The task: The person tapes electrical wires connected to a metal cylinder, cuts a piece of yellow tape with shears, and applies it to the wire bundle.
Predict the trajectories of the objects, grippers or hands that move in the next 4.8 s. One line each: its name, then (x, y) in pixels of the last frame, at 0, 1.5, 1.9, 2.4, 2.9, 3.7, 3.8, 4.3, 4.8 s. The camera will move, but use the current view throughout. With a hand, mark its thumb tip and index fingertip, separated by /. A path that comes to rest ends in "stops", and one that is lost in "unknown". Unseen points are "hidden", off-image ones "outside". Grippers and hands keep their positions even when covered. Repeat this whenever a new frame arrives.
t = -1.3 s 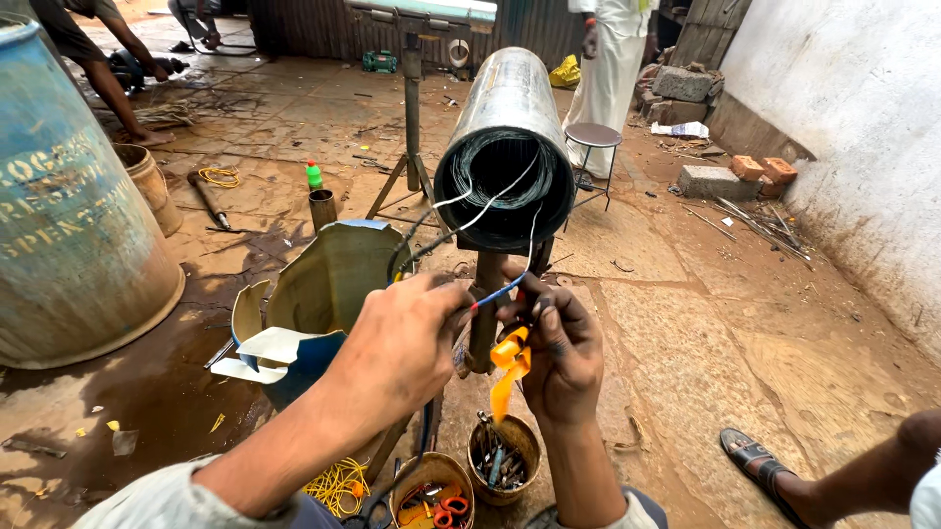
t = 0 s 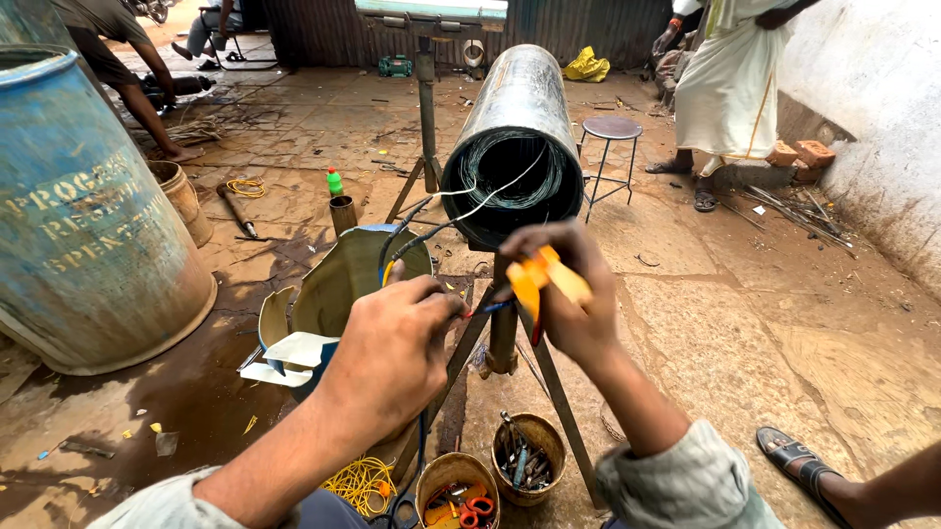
tape strip with yellow-orange backing: (538, 279) (488, 363) (485, 278) (523, 341) (487, 315) (485, 245) (521, 341) (479, 215) (549, 313)
dark cable with three spliced wires: (426, 320) (442, 308) (434, 302) (441, 300) (433, 300) (440, 294) (442, 288) (432, 290) (430, 286)
left hand: (439, 323)/(456, 311) (480, 305)/(489, 295) (460, 318)/(483, 290) (472, 299)/(484, 290) (474, 296)/(488, 281) (484, 288)/(488, 275) (484, 286)/(488, 275) (458, 300)/(486, 264) (470, 278)/(483, 262)
right hand: (527, 259)/(515, 249) (508, 308)/(509, 284) (504, 262)/(509, 248) (510, 315)/(510, 301) (517, 286)/(502, 233) (515, 274)/(512, 209) (510, 272)/(518, 228) (506, 260)/(503, 242) (508, 295)/(524, 266)

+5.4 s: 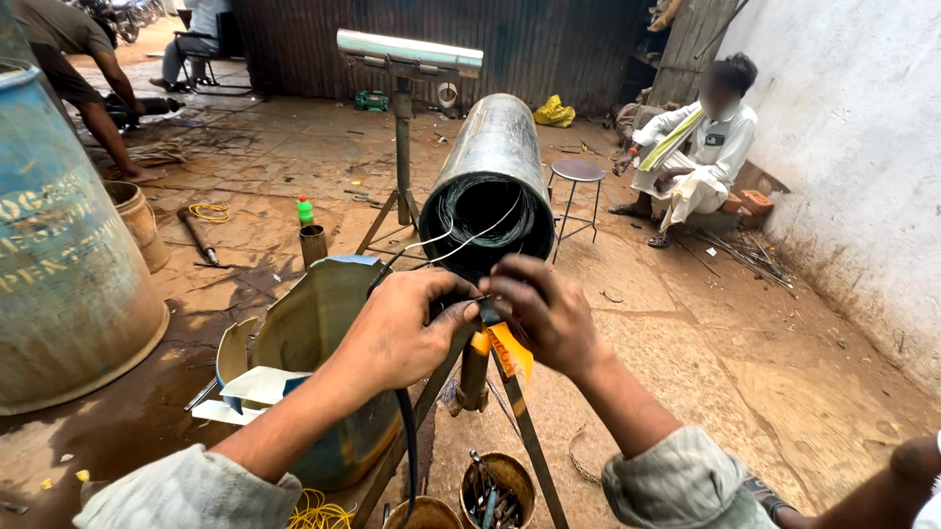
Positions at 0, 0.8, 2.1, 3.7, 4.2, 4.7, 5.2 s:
tape strip with yellow-orange backing: (503, 345) (512, 357) (705, 308) hidden hidden hidden hidden
dark cable with three spliced wires: (419, 316) (428, 319) (489, 379) (510, 381) stops
left hand: (465, 312)/(471, 301) (470, 312)/(480, 303) (496, 383)/(499, 352) (407, 494)/(397, 511) outside outside outside
right hand: (489, 307)/(495, 267) (494, 324)/(503, 304) (672, 306)/(659, 298) outside (492, 512)/(493, 520) (491, 513)/(493, 515) (511, 520)/(512, 516)

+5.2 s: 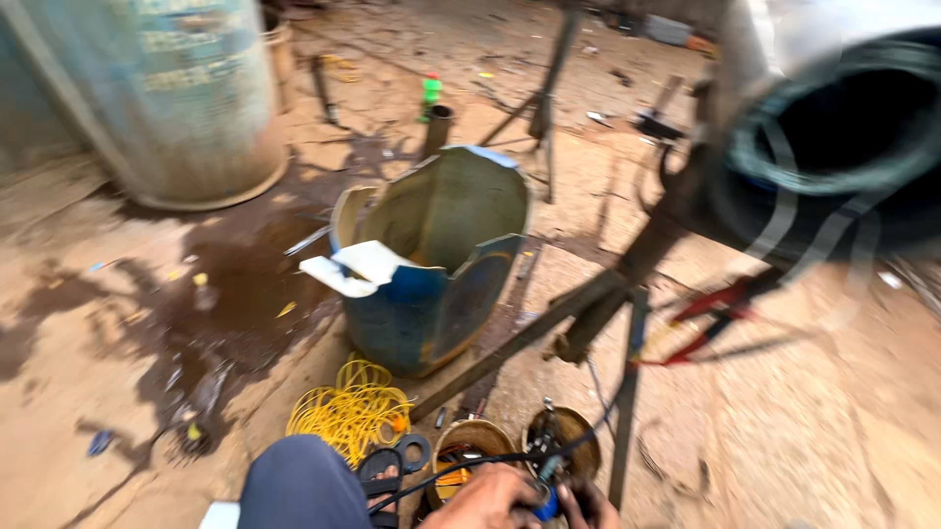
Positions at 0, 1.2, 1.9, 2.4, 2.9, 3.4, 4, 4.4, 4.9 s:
blue electrical tape roll: (545, 503) (801, 481) (649, 362) (643, 316) (640, 420) (660, 387) (654, 390) (647, 399) (659, 379)
dark cable with three spliced wires: (635, 361) (590, 362) (586, 356) (583, 360) (581, 357) (579, 358) (574, 354) (564, 345) (572, 343)
left hand: outside/(540, 508) (632, 368)/(714, 349) (636, 390)/(667, 345) (639, 401)/(625, 387) (591, 394)/(629, 384) (607, 394)/(626, 381) (601, 379)/(622, 375) (607, 371)/(621, 368) (631, 371)/(626, 363)
right hand: (557, 480)/(558, 476) (924, 497)/(723, 302) (643, 397)/(649, 315) (673, 335)/(642, 323) (646, 454)/(637, 375) (657, 434)/(657, 360) (656, 419)/(639, 364) (674, 438)/(641, 361) (670, 403)/(655, 350)

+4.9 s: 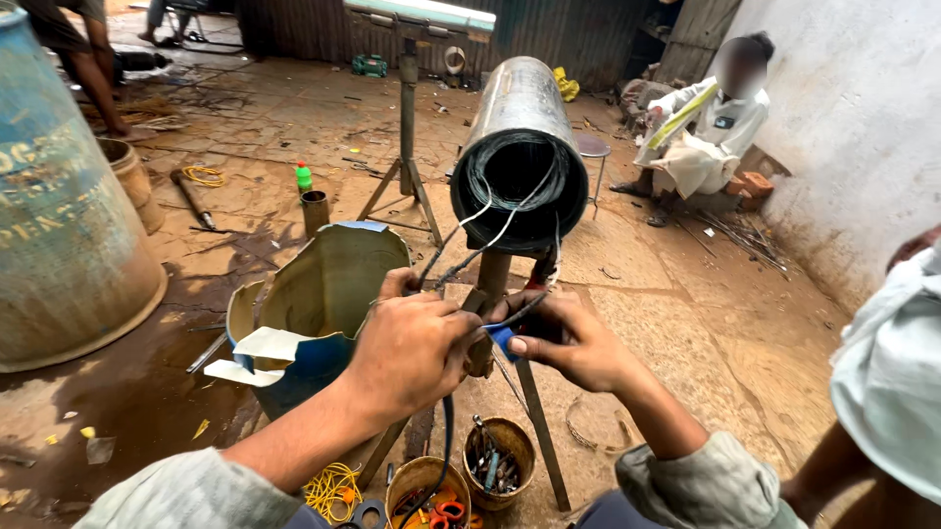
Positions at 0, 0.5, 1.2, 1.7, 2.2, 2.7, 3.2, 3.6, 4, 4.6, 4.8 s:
blue electrical tape roll: (504, 341) (502, 333) (515, 348) (510, 330) (509, 321) (505, 318) (496, 309) (486, 296) (519, 322) (525, 298) (496, 297)
dark cable with three spliced wires: (444, 335) (456, 341) (449, 345) (446, 330) (443, 328) (447, 327) (442, 318) (439, 321) (431, 320) (435, 318) (445, 315)
left hand: (474, 337)/(473, 334) (481, 345)/(470, 351) (480, 340)/(485, 338) (477, 332)/(482, 329) (489, 327)/(493, 324) (490, 336)/(495, 328) (486, 324)/(484, 320) (493, 336)/(480, 343) (474, 334)/(493, 313) (474, 335)/(469, 330) (504, 319)/(489, 324)
right hand: (510, 353)/(502, 323) (502, 363)/(490, 309) (528, 365)/(513, 326) (524, 357)/(505, 316) (513, 348)/(492, 314) (508, 343)/(486, 306) (512, 278)/(488, 273) (496, 292)/(480, 278) (534, 343)/(511, 316) (551, 344)/(514, 308) (498, 275)/(488, 262)

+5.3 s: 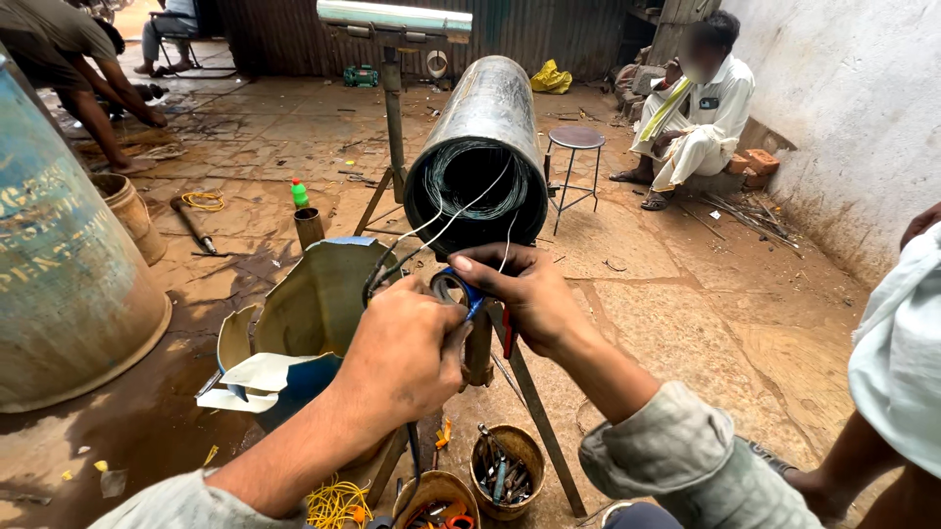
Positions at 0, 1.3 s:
blue electrical tape roll: (456, 295) (480, 269)
dark cable with three spliced wires: (409, 329) (384, 317)
left hand: (460, 333)/(452, 340) (450, 317)/(448, 316)
right hand: (472, 268)/(468, 255) (503, 301)/(476, 277)

